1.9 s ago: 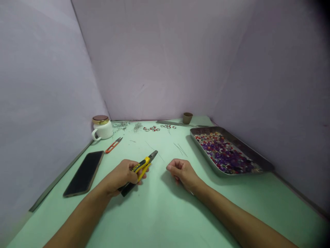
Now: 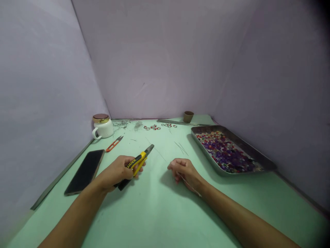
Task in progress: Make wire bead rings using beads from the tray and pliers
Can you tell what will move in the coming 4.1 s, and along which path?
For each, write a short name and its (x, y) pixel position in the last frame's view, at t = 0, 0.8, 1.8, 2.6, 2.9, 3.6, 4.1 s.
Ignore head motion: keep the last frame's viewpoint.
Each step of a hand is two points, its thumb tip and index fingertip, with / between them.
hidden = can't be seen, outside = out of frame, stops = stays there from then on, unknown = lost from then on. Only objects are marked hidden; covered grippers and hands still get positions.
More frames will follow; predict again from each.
yellow and black pliers: (141, 159) (149, 164) (146, 162) stops
left hand: (135, 178)/(139, 172) (142, 185)/(147, 178) (138, 182)/(142, 175) (139, 180)/(144, 176) stops

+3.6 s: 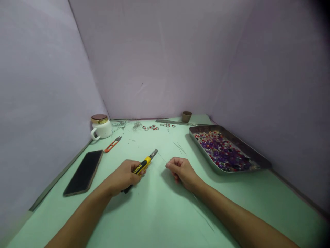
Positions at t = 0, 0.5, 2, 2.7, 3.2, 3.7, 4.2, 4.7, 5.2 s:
long thin wire: (167, 164) (165, 162) (164, 160) stops

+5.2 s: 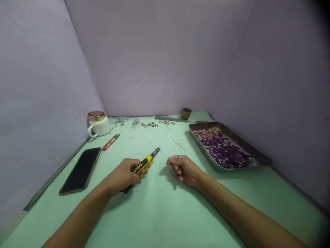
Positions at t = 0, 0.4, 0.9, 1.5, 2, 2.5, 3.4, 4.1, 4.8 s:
yellow and black pliers: (147, 161) (146, 161) (142, 158) (135, 155) (128, 154) (132, 154) (145, 159) (138, 162) (134, 160)
long thin wire: (164, 155) (164, 156) (163, 156) (162, 156) (160, 160) (160, 160) (164, 155) (170, 138) (166, 149)
small beaded wire ring: hidden hidden hidden hidden hidden hidden (179, 150) (166, 156) (147, 161)
left hand: (139, 181)/(143, 176) (137, 180)/(142, 176) (133, 178)/(137, 173) (129, 173)/(135, 168) (119, 173)/(131, 166) (128, 172)/(130, 167) (137, 179)/(143, 173) (145, 162)/(143, 158) (150, 167)/(147, 157)
right hand: (169, 161)/(167, 164) (167, 162)/(167, 166) (166, 163)/(166, 167) (166, 161)/(166, 167) (168, 158)/(164, 165) (165, 165)/(163, 167) (170, 161)/(169, 166) (177, 149)/(175, 155) (167, 159)/(167, 164)

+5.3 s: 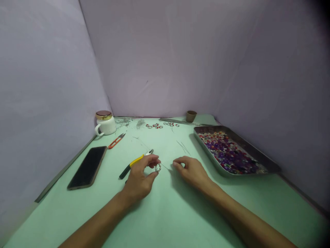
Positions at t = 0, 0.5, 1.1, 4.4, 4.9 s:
left hand: (156, 172)/(158, 159) (159, 179)/(169, 164) (162, 171)/(160, 165) unknown
right hand: (173, 164)/(172, 166) (165, 172)/(164, 165) (162, 176)/(160, 166) (172, 161)/(167, 159) (172, 163)/(168, 161)

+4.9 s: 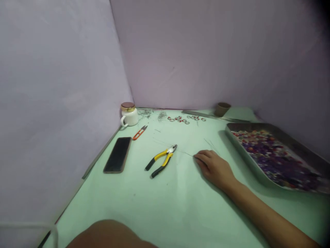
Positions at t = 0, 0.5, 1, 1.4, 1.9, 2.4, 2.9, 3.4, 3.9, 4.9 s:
long thin wire: (181, 152) (187, 154) (180, 152) (180, 146) (189, 154) (190, 157) (190, 155) (194, 162) stops
right hand: (199, 160)/(194, 158) (202, 158)/(200, 160) (197, 163)/(196, 166) (202, 154)/(198, 153) (201, 157)/(198, 158) (201, 157)/(199, 159) (203, 156)/(199, 153) (206, 153)/(198, 152) (208, 151)/(203, 152) (210, 150)/(205, 152)

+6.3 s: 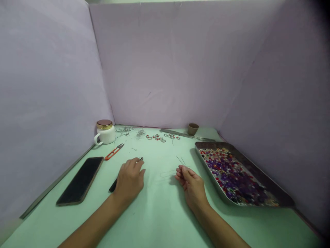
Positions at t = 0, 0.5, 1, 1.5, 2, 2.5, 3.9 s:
long thin wire: (168, 175) (164, 175) (164, 175) (166, 170) (161, 172) (153, 180) (162, 193)
left hand: (143, 170)/(145, 164) (156, 182)/(158, 176) (154, 180)/(157, 177) (155, 177)/(153, 168) (151, 172)/(150, 179) (148, 174)/(145, 179) (159, 191)/(159, 200)
right hand: (182, 167)/(180, 167) (177, 169)/(174, 168) (178, 168)/(175, 168) (183, 165)/(181, 165) (177, 170)/(174, 170) (183, 166)/(171, 173) (163, 192)/(159, 201)

